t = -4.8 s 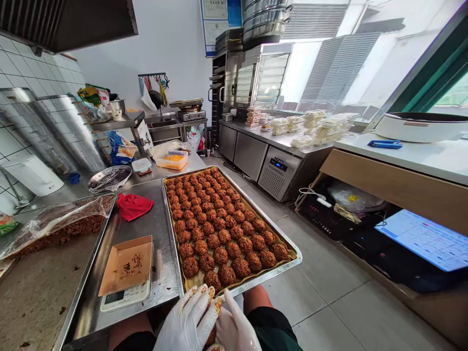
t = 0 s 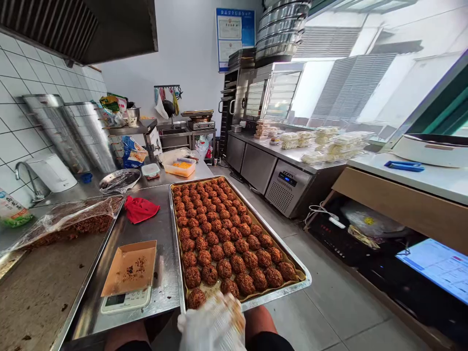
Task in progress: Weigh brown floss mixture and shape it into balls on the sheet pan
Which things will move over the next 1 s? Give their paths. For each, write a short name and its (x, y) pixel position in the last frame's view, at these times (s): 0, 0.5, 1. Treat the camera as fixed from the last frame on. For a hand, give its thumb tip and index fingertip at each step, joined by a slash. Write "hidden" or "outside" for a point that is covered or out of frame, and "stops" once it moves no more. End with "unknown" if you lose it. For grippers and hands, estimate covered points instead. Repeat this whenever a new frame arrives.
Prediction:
right hand: (232, 270)/(230, 260) (224, 299)/(218, 295) unknown

